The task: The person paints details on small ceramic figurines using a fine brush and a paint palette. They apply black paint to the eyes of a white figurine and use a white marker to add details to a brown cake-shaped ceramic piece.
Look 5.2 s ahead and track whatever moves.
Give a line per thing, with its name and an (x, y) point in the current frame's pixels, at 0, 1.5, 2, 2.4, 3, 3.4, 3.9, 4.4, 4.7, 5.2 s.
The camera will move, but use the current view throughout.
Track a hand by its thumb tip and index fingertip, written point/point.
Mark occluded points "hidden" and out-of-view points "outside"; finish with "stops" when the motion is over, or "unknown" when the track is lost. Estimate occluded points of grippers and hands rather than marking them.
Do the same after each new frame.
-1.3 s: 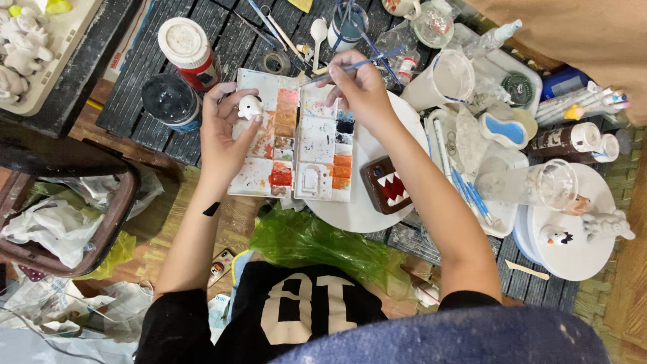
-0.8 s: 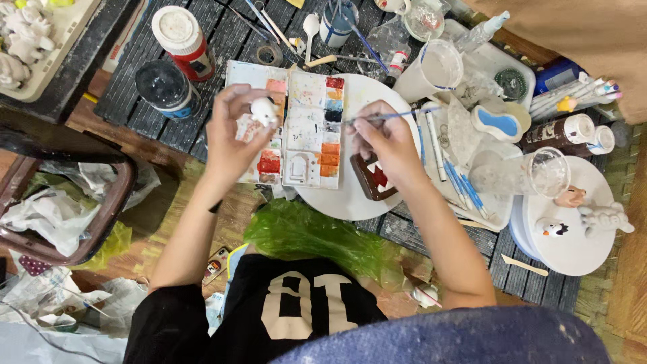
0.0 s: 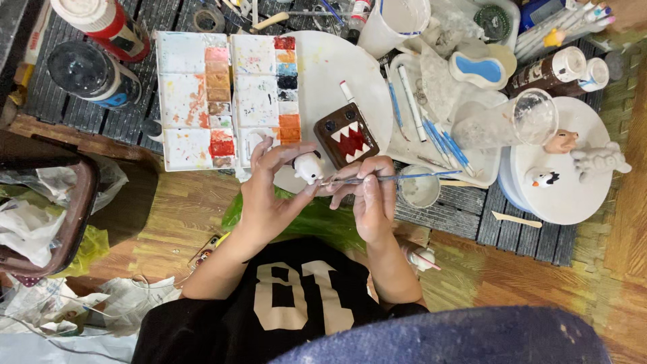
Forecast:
small white ceramic figurine: (307, 167) (326, 173) (325, 173) (328, 174) (329, 175) (329, 174) (329, 175) (330, 176) (329, 176) (271, 165)
fine blue paintbrush: (389, 178) (404, 186) (414, 180) (410, 172) (408, 168) (408, 170) (407, 168) (407, 167) (410, 168) (427, 169)
left hand: (316, 182)/(292, 149) (333, 188)/(320, 155) (331, 188)/(318, 156) (333, 190)/(320, 157) (334, 190)/(323, 160) (333, 190)/(322, 160) (333, 192)/(322, 160) (334, 192)/(323, 161) (335, 190)/(323, 160) (284, 179)/(260, 152)
right hand: (371, 177)/(363, 172) (380, 181)/(375, 176) (386, 181)/(380, 178) (380, 174)/(376, 172) (380, 168)/(377, 168) (382, 171)/(376, 172) (380, 169)/(375, 170) (381, 168)/(376, 171) (383, 167)/(377, 170) (406, 162)/(396, 165)

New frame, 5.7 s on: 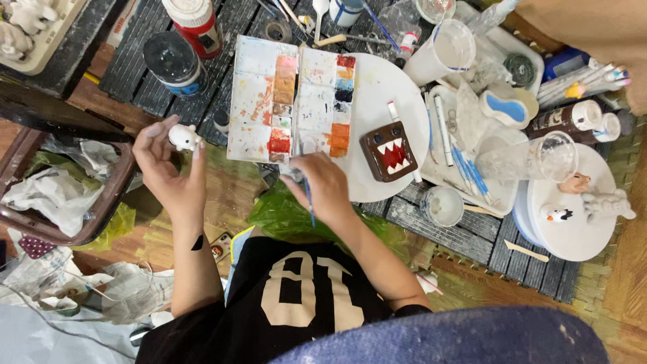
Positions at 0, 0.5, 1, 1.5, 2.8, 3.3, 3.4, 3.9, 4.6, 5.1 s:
small white ceramic figurine: (183, 138) (341, 92) (365, 89) stops
fine blue paintbrush: (306, 187) (415, 206) (445, 208) (422, 209) (344, 182) (426, 212) (439, 204) (457, 207) (452, 209) (449, 208)
left hand: (203, 142)/(159, 128) (348, 108)/(344, 72) (366, 102)/(375, 75) (336, 100)/(342, 59) (210, 139)/(184, 126) (205, 141)/(199, 135) (209, 141)/(200, 136) (347, 179)/(337, 139) (389, 183)/(370, 121) (385, 184)/(373, 127)
right hand: (279, 177)/(291, 165) (399, 178)/(414, 175) (428, 191)/(440, 190) (406, 181)/(416, 179) (322, 149)/(336, 149) (438, 196)/(423, 167) (453, 214)/(448, 185) (477, 210)/(460, 207) (457, 207)/(453, 203) (452, 206)/(448, 203)

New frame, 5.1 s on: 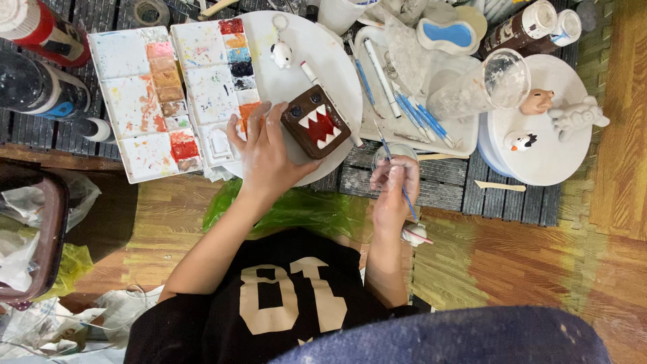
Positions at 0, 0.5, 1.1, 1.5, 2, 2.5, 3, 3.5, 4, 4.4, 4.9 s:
fine blue paintbrush: (395, 170) (392, 169) (392, 167) (384, 164) (390, 154) (297, 157) outside outside (268, 105) (307, 143) (358, 189)
white paint jar with blue and black label: (47, 91) (47, 91) (47, 91) (47, 91) (47, 91) (47, 91) (37, 113) (50, 176) (170, 204) (226, 196) (205, 198)
black jar lid: (12, 81) (12, 81) (12, 81) (12, 81) (12, 81) (12, 81) (9, 103) (33, 171) (260, 137) (259, 160) (247, 138)
left hand: (320, 162)/(280, 105) (320, 169)/(282, 103) (327, 167)/(289, 114) (281, 160)/(265, 142) (209, 163)/(189, 152) (60, 130)/outside (49, 116)/outside (65, 188)/(17, 151) (173, 247)/(187, 164) (197, 237)/(234, 167) (207, 222)/(230, 147)
right hand: (397, 167)/(393, 164) (387, 169)/(388, 163) (391, 167)/(397, 165) (381, 168)/(390, 165) (394, 156)/(395, 153) (293, 176)/(280, 173) outside outside (242, 162)/(262, 127) (280, 165)/(292, 154) (385, 197)/(348, 179)

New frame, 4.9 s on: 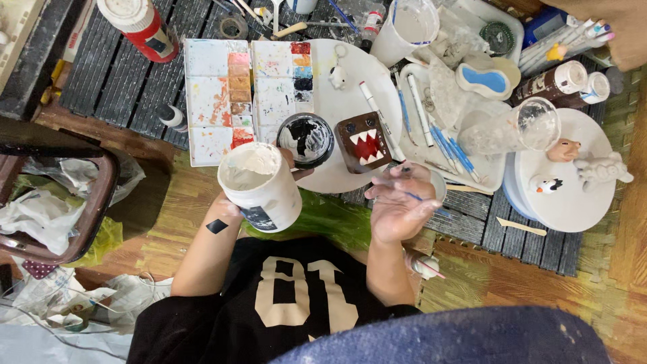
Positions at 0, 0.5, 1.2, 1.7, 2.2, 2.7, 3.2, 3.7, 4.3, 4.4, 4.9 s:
fine blue paintbrush: (409, 195) (363, 190) (358, 187) (406, 169) (365, 147) (361, 155) (356, 146) (358, 112) (339, 164) (374, 159) (449, 131)
white paint jar with blue and black label: (260, 187) (266, 193) (267, 194) (261, 187) (279, 196) (305, 181) (315, 172) (315, 144) (209, 119) (117, 87) (129, 84)
black jar lid: (305, 141) (310, 144) (311, 146) (306, 148) (336, 174) (330, 177) (336, 163) (327, 131) (211, 103) (109, 72) (112, 72)
left hand: (272, 203)/(297, 144) (277, 209)/(298, 148) (278, 208)/(299, 149) (279, 201)/(299, 144) (297, 203)/(324, 156) (316, 214)/(316, 159) (323, 203)/(326, 163) (327, 161)/(308, 113) (239, 140)/(193, 101) (168, 91)/(100, 59) (150, 106)/(64, 73)
right hand: (435, 205)/(400, 185) (366, 193)/(360, 187) (369, 184)/(360, 183) (441, 182)/(413, 168) (370, 182)/(360, 162) (322, 195)/(353, 173) (319, 172)/(349, 159) (303, 136)/(339, 127) (292, 164)/(325, 139) (357, 152)/(359, 146) (445, 133)/(450, 129)

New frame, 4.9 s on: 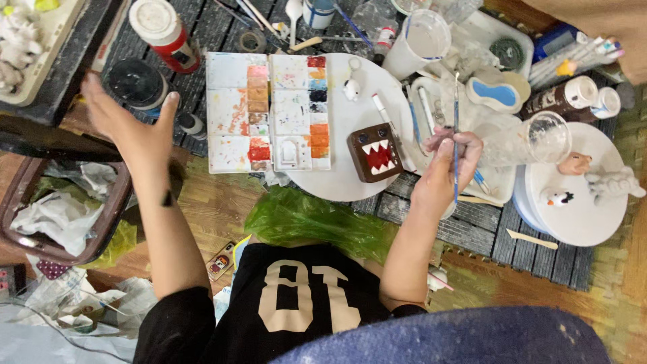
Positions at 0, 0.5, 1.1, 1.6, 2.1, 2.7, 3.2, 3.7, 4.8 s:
small white ceramic figurine: (352, 90) (353, 90) (351, 109) (372, 170) stops
fine blue paintbrush: (456, 140) (471, 181) (435, 180) (438, 202) (443, 203) (437, 199) stops
left hand: (170, 112)/(94, 81) (342, 105)/(347, 64) (342, 122)/(344, 89) (365, 189)/(364, 155) (365, 192)/(371, 154) stops
right hand: (452, 141)/(456, 137) (479, 176)/(472, 172) (437, 183)/(432, 173) (416, 199)/(413, 194) (414, 196)/(414, 190) stops

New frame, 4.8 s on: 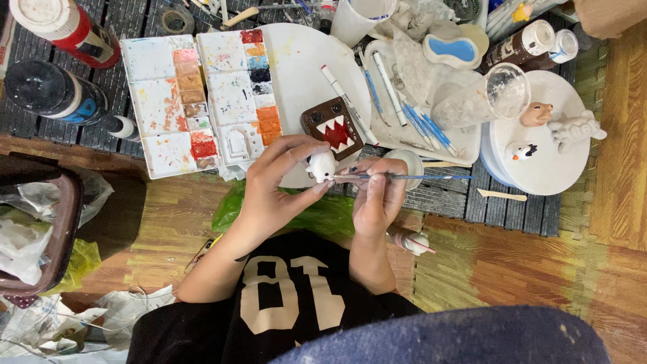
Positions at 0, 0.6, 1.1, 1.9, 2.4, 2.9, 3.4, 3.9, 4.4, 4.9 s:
fine blue paintbrush: (400, 177) (405, 179) (403, 184) (419, 184) (401, 186) (403, 186) (436, 193) (414, 190) (405, 186) (409, 192)
left hand: (325, 184)/(323, 146) (327, 185)/(324, 147) (328, 185)/(326, 147) (327, 180)/(321, 143) (328, 182)/(323, 143) (330, 184)/(323, 144) (328, 189)/(321, 147) (310, 183)/(318, 146) (309, 188)/(318, 138) (294, 176)/(321, 141)
right hand: (379, 175)/(377, 168) (385, 174)/(382, 168) (380, 182)/(378, 176) (408, 180)/(408, 175) (374, 184)/(376, 179) (378, 181)/(382, 177) (422, 185)/(420, 183) (396, 185)/(396, 181) (381, 182)/(382, 178) (392, 186)/(392, 178)

